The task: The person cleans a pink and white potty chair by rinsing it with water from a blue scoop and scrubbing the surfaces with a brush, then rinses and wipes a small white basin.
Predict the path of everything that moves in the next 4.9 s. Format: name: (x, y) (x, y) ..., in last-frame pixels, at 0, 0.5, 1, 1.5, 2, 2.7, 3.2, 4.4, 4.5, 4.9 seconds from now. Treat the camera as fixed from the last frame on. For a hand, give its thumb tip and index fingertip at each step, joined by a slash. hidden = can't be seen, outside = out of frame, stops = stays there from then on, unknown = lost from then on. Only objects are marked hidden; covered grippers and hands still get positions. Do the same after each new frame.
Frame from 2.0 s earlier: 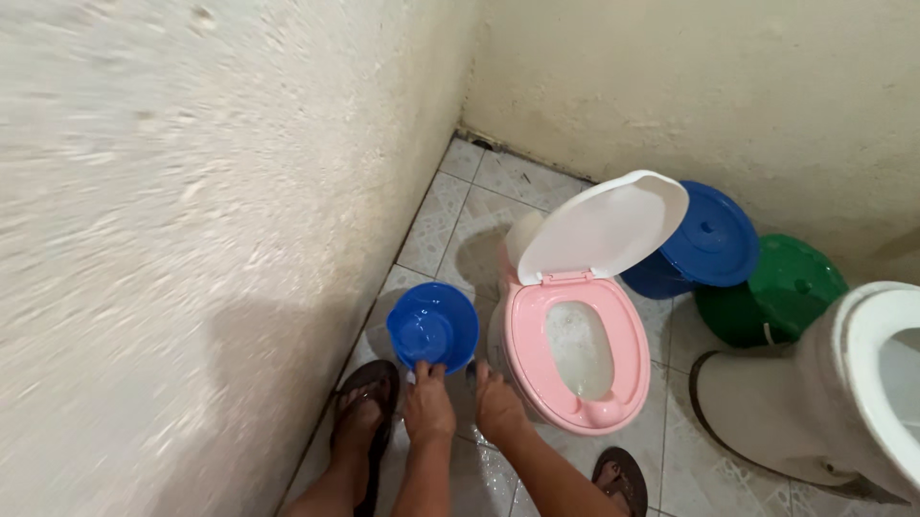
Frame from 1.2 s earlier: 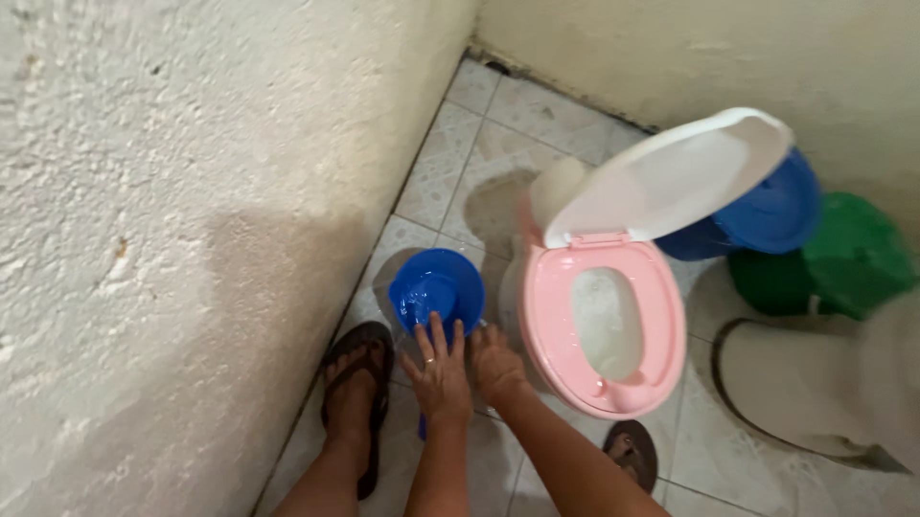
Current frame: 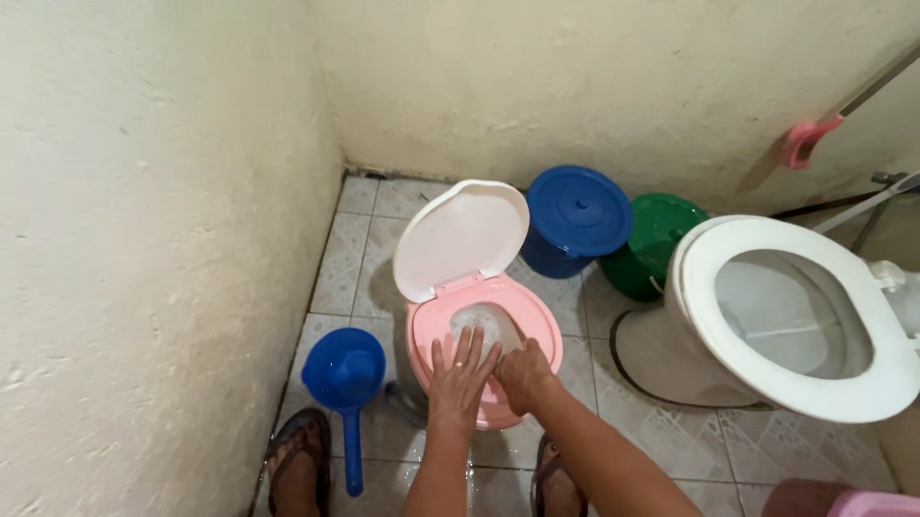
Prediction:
pink potty seat ring: (486, 336) (502, 272) (478, 242) (468, 251) stops
small white basin: (484, 329) (484, 329) (484, 329) (484, 329) (491, 354) (487, 357) (486, 350) (707, 327) (720, 327) (750, 332)
left hand: (470, 384)/(497, 341) (472, 286)/(502, 247) (422, 262)/(450, 218) (464, 338)/(473, 314) (460, 370)/(475, 348) (462, 372)/(456, 365) (463, 360)/(458, 350) (702, 265)/(686, 258) (722, 261)/(706, 250) (790, 262)/(779, 248)
right hand: (520, 398)/(509, 377) (518, 261)/(516, 249) (518, 253)/(498, 231) (522, 346)/(514, 329) (523, 348)/(520, 327) (517, 344)/(519, 332) (516, 340)/(520, 329) (776, 348)/(760, 347) (784, 353)/(770, 355) (744, 348)/(747, 354)

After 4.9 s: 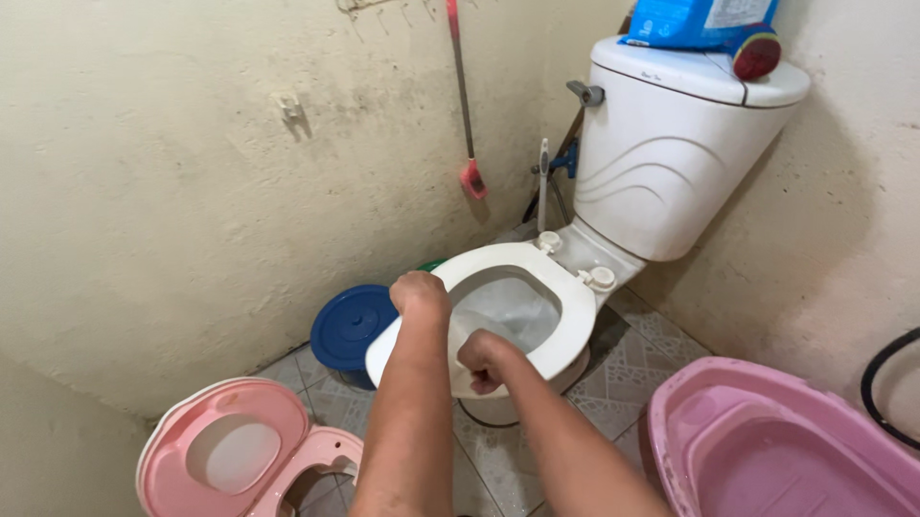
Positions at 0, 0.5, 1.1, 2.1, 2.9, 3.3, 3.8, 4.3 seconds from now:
small white basin: (460, 352) (416, 322) (392, 361) outside outside outside outside outside
left hand: (433, 301)/(429, 293) (473, 284)/(471, 276) (353, 330)/(347, 335) outside outside outside outside outside
right hand: (469, 362)/(470, 366) (444, 364)/(450, 368) (427, 375)/(431, 375) (357, 515)/(361, 474) outside/(361, 506) outside/(355, 501) outside outside

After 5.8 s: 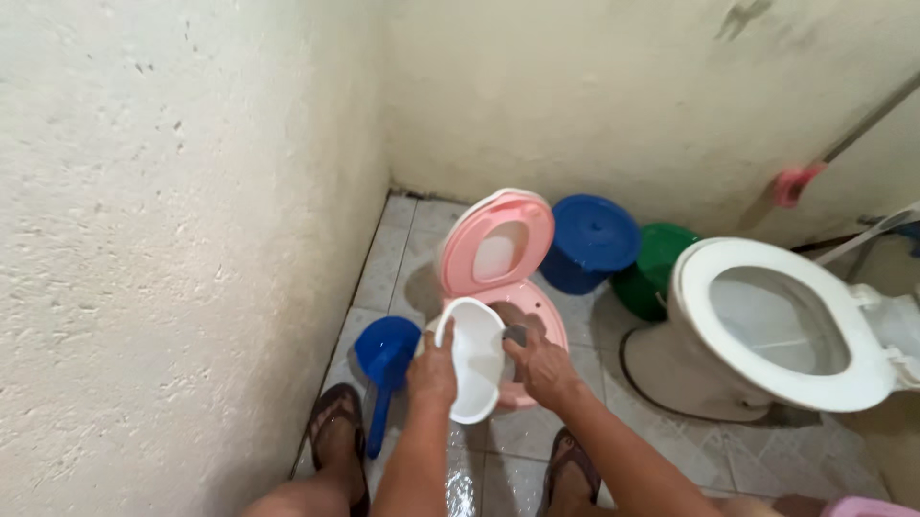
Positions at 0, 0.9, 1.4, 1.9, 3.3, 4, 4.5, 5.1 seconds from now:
small white basin: (471, 359) (505, 351) (507, 353) (497, 359) (550, 329) (556, 328) (566, 337) (549, 320)
dark gray scrub brush: (515, 339) (487, 353) (498, 368) (543, 331) (541, 372) (548, 378) (603, 329) (587, 293)
left hand: (434, 363)/(446, 320) (483, 364)/(463, 322) (481, 357)/(473, 325) (469, 355)/(459, 317) (519, 315)/(532, 287) (528, 314)/(544, 285) stops
right hand: (527, 369)/(511, 347) (491, 345)/(492, 337) (483, 380)/(493, 359) (505, 338)/(506, 334) (533, 355)/(540, 341) (539, 365)/(544, 346) (557, 336)/(559, 324) (552, 319)/(553, 312)

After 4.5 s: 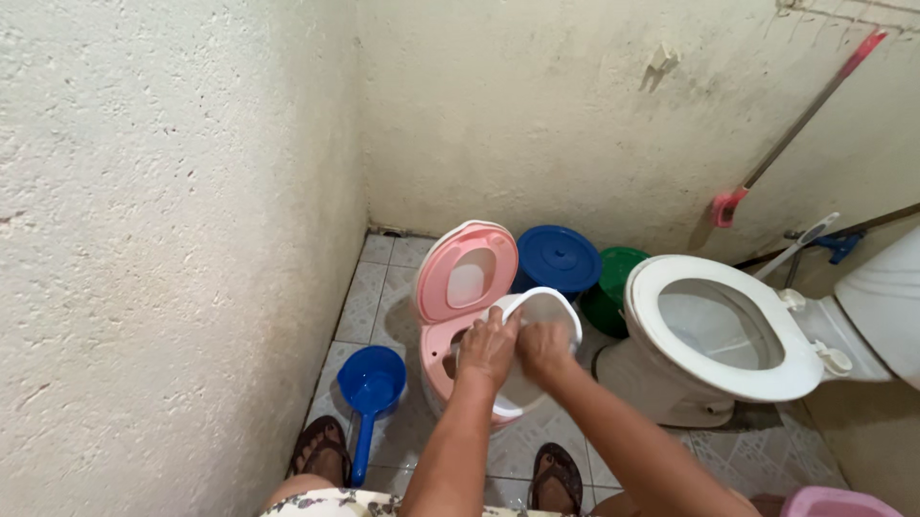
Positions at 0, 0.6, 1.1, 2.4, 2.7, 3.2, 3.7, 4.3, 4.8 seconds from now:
small white basin: (526, 352) (510, 338) (510, 359) (456, 394) (455, 393) (455, 394) (457, 392) (460, 395) (466, 395)
dark gray scrub brush: (553, 340) (538, 310) (511, 334) (476, 390) (466, 399) (467, 387) (462, 397) (477, 387) (481, 385)
left hand: (500, 337)/(514, 311) (497, 334)/(510, 308) (484, 341)/(502, 308) (444, 388)/(456, 350) (441, 388)/(450, 349) (438, 390)/(454, 350) (439, 390)/(451, 350) (444, 391)/(461, 352) (447, 390)/(462, 352)
right hand: (521, 353)/(522, 343) (515, 338)/(516, 332) (516, 349)/(515, 344) (491, 416)/(483, 391) (479, 406)/(475, 386) (472, 405)/(461, 386) (465, 414)/(467, 406) (482, 412)/(485, 410) (492, 412)/(492, 403)

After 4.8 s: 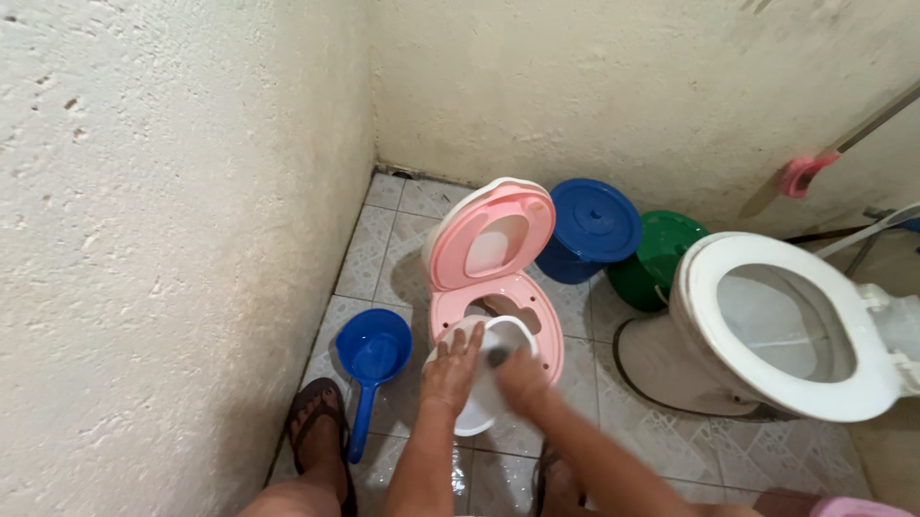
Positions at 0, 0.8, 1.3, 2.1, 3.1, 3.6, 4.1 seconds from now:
dark gray scrub brush: (499, 358) (511, 354) (484, 383) (471, 383) (504, 382) (509, 366) (493, 377)
left hand: (461, 366)/(482, 324) (446, 356)/(455, 315) (467, 352)/(485, 315) (442, 343)/(461, 311) (477, 336)/(495, 324) (462, 378)/(468, 323) (465, 332)/(493, 312)
right hand: (509, 389)/(510, 378) (513, 391)/(505, 360) (477, 400)/(479, 391) (494, 393)/(494, 382) (525, 405)/(522, 394) (523, 389)/(524, 382) (507, 393)/(510, 380)

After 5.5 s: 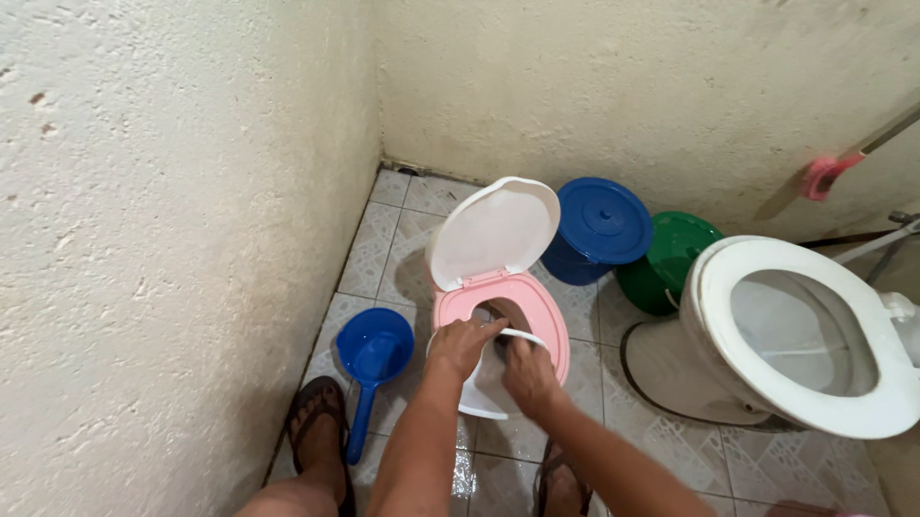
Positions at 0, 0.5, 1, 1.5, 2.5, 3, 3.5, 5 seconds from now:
small white basin: (489, 375) (500, 369) (503, 362) (503, 385) (498, 373) (499, 374) (504, 384) (500, 382)
dark gray scrub brush: (507, 346) (507, 374) (481, 393) (506, 361) (481, 373) (477, 375) (482, 395) (535, 347)
left hand: (469, 338)/(502, 320) (466, 384)/(433, 335) (462, 364)/(471, 320) (464, 366)/(486, 332) (456, 364)/(470, 323) (457, 361)/(473, 327) (467, 360)/(488, 332) (487, 352)/(514, 326)
right hand: (519, 388)/(517, 374) (512, 406)/(498, 383) (484, 414)/(474, 396) (511, 382)/(512, 368) (491, 405)/(492, 390) (491, 396)/(480, 391) (503, 410)/(500, 395) (522, 382)/(520, 371)

